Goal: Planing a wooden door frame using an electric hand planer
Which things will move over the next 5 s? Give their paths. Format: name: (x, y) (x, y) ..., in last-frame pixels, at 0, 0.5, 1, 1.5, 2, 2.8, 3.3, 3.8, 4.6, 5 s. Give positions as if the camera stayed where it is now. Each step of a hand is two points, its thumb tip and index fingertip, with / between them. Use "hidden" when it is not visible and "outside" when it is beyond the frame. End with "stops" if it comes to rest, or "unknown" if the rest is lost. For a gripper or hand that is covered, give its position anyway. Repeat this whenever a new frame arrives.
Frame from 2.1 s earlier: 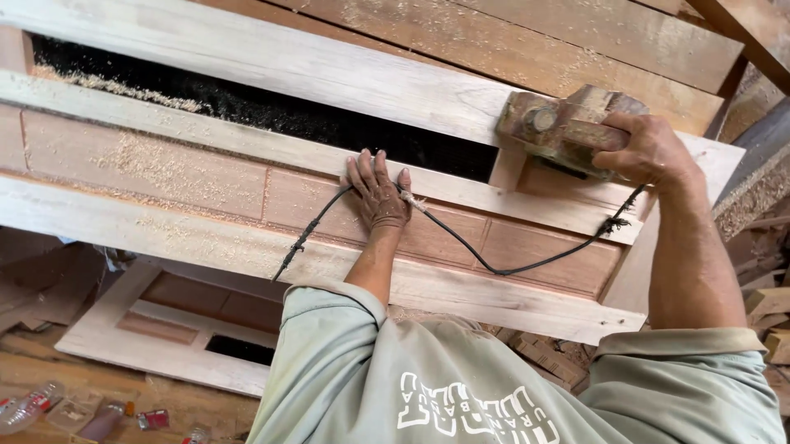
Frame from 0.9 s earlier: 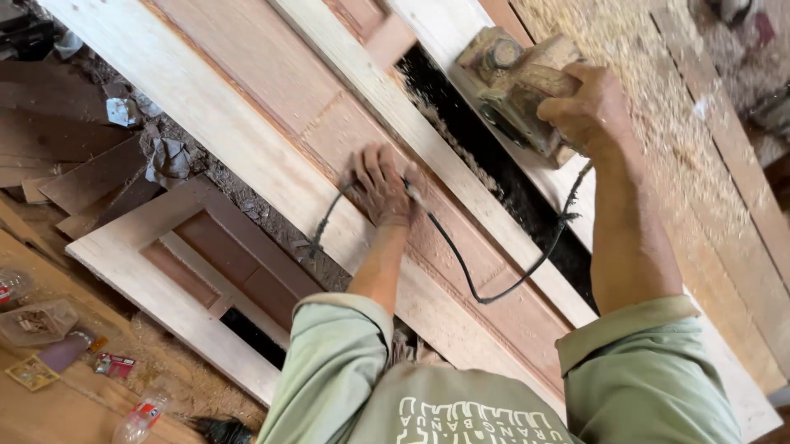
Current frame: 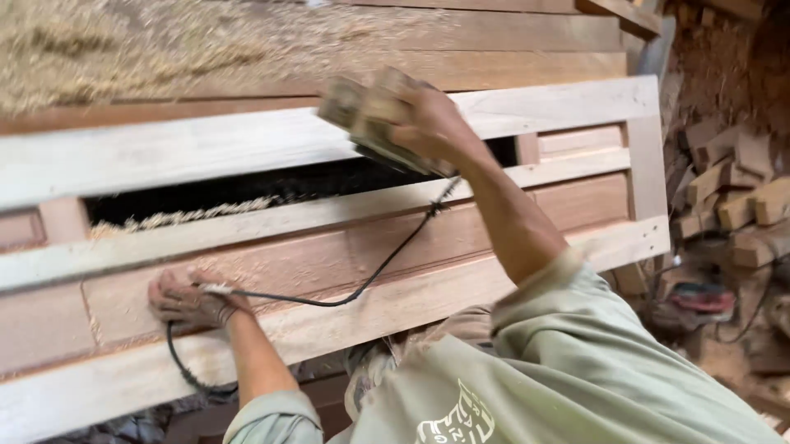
electric hand planer: (383, 121) (649, 199) (653, 114) (606, 102) (511, 107) (305, 130) (85, 142) outside (617, 187) (712, 191)
black power cord: (259, 295) (492, 256) (532, 210) (532, 206) (533, 207) (231, 270) (203, 272) (224, 269) (428, 316) (559, 245)
left hand: (191, 269)/(165, 272) (462, 211)/(446, 200) (499, 183)/(474, 177) (499, 182)/(471, 177) (509, 182)/(476, 172) (141, 281)/(104, 300) (162, 267)/(99, 293) (174, 269)/(133, 289) (375, 267)/(363, 264) (532, 186)/(528, 174)
right hand: (392, 141)/(394, 124) (667, 201)/(662, 188) (682, 139)/(670, 115) (645, 112)/(628, 104) (545, 111)/(531, 105) (336, 121)/(333, 109) (102, 126)/(74, 104) outside (637, 197)/(627, 183) (735, 197)/(722, 186)

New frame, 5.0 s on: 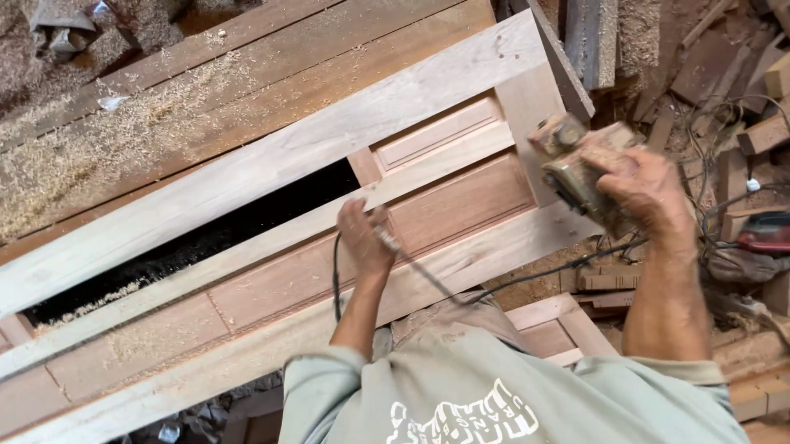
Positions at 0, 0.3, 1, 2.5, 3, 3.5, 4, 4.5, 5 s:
electric hand planer: (588, 173) (617, 80) (546, 38) (570, 12) (486, 26) (443, 90) (638, 161) (598, 203) (585, 126)
black power cord: (417, 268) (460, 215) (468, 206) (471, 204) (471, 206) (461, 218) (453, 227) (422, 255) (466, 219)
left hand: (380, 209)/(364, 201) (432, 181)/(402, 169) (438, 180)/(407, 171) (435, 181)/(407, 173) (433, 182)/(405, 176) (431, 186)/(403, 175) (428, 188)/(401, 171) (386, 221)/(368, 213) (437, 177)/(414, 172)
right hand: (608, 180)/(609, 159) (641, 101)/(641, 78) (590, 39)/(578, 33) (622, 12)/(602, 1) (522, 33)/(516, 26) (472, 108)/(462, 94) (666, 173)/(676, 139) (622, 216)/(622, 193) (606, 150)/(613, 129)

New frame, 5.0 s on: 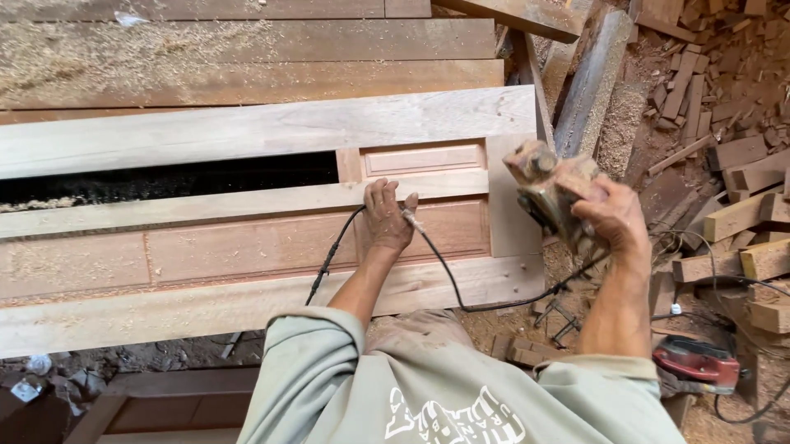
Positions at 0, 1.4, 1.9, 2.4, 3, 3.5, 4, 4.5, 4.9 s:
electric hand planer: (555, 194) (447, 91) (608, 220) (577, 252) (523, 136) (453, 108) (314, 122) (174, 141) (73, 144)
black power cord: (430, 243) (446, 219) (447, 224) (413, 225) (389, 234) (387, 230) (378, 230) (172, 268) (99, 246)
left hand: (416, 196)/(397, 185) (421, 188)/(396, 170) (422, 180)/(397, 166) (392, 184)/(368, 167) (352, 199)/(324, 187) (354, 199)/(327, 187) (353, 198)/(337, 186) (122, 242)/(122, 228) (36, 240)/(11, 246)
right hand: (567, 219)/(577, 204) (468, 116)/(452, 102) (624, 224)/(632, 213) (595, 263)/(598, 252) (551, 153)/(545, 131) (486, 113)/(478, 83) (340, 120)/(334, 114) (199, 135)/(192, 129) (85, 139)/(87, 125)

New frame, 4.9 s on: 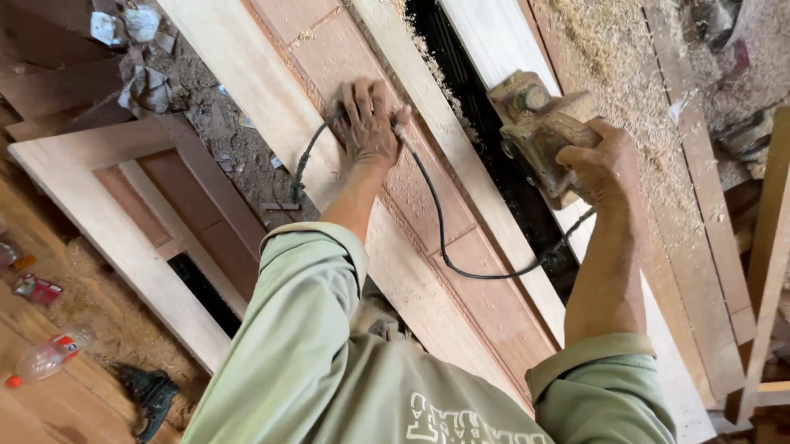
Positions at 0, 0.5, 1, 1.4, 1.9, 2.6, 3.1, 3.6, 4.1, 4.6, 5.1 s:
electric hand planer: (543, 136) outside (499, 11) outside outside outside (623, 200) (549, 8) outside outside (555, 106)
black power cord: (423, 173) (422, 160) (423, 161) (427, 152) (434, 138) (430, 147) (432, 169) (435, 149) (442, 136) (443, 132) (406, 193)
left hand: (398, 106)/(379, 84) (402, 104)/(382, 78) (396, 106)/(379, 77) (402, 99)/(380, 75) (407, 98)/(384, 73) (408, 98)/(385, 72) (404, 106)/(379, 80) (398, 100)/(383, 72) (411, 98)/(386, 73) (413, 99)/(387, 72) (399, 125)/(398, 113)
right hand: (563, 160)/(573, 148) outside (525, 26)/(529, 7) outside outside outside (636, 225)/(648, 208) (588, 39)/(588, 17) outside outside (572, 155)/(586, 135)

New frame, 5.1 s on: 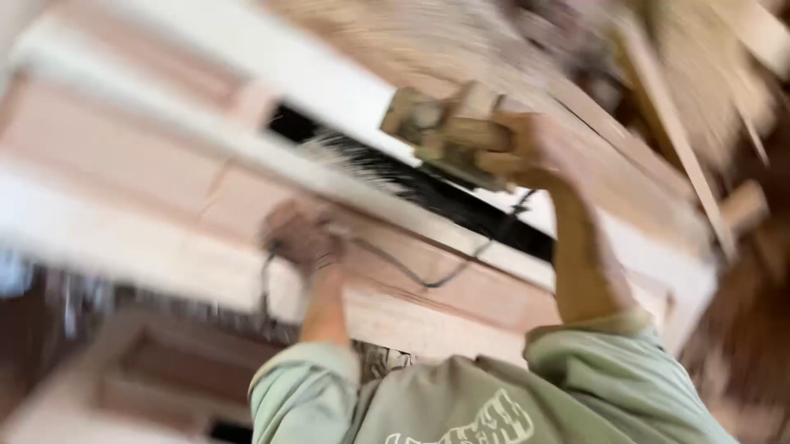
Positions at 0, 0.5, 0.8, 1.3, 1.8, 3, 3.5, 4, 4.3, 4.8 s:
electric hand planer: (451, 136) (576, 337) (578, 398) (610, 351) (595, 308) (620, 391) (647, 392) (665, 348) (644, 328) (568, 283)
black power cord: (377, 252) (377, 283) (423, 336) (487, 332) (489, 332) (491, 338) (523, 373) (576, 387) (570, 394) (497, 373)
left hand: (341, 205)/(333, 193) (350, 221)/(336, 199) (426, 278)/(417, 256) (492, 279)/(480, 261) (492, 280)/(479, 261) (492, 281)/(477, 260) (528, 318)/(511, 301) (577, 343)/(554, 321) (565, 349)/(537, 322) (471, 327)/(444, 295)
right hand: (483, 165)/(485, 144) (578, 352)/(582, 338) (582, 412)/(587, 405) (604, 363)/(608, 361) (592, 316)/(597, 317) (625, 399)/(626, 394) (647, 413)/(652, 408) (679, 377)/(673, 352) (660, 354)/(653, 338) (582, 309)/(581, 293)

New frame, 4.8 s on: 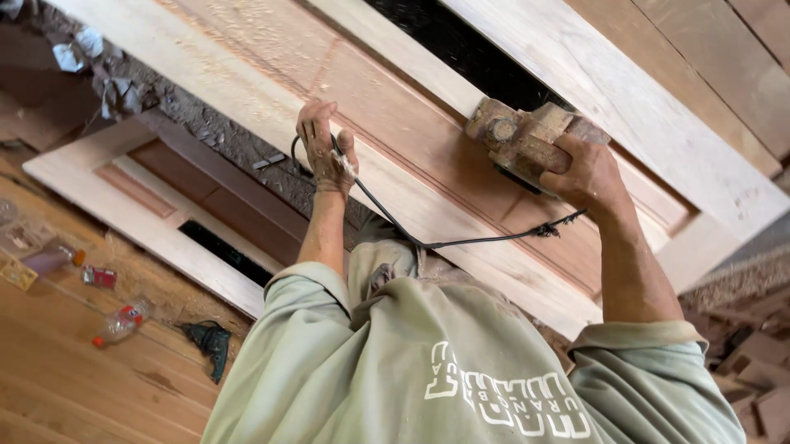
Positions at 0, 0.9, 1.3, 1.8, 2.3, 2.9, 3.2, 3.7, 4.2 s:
electric hand planer: (535, 143) outside outside (543, 174) (596, 208) (512, 125) (427, 63) outside outside
black power cord: (385, 213) (269, 106) (260, 116) (340, 169) (396, 198) (348, 177) (312, 138) (275, 120) (279, 134)
left hand: (348, 138)/(337, 104) (208, 18)/(200, 9) (151, 39)/(173, 26) (279, 76)/(269, 65) (360, 133)/(348, 116) (290, 93)/(280, 80) (236, 50)/(227, 42) (227, 46)/(216, 31) (221, 48)/(222, 39)
right hand: (542, 180)/(552, 162) outside outside (537, 208)/(553, 188) (612, 254)/(621, 226) (529, 162)/(532, 150) (453, 94)/(456, 88) outside outside

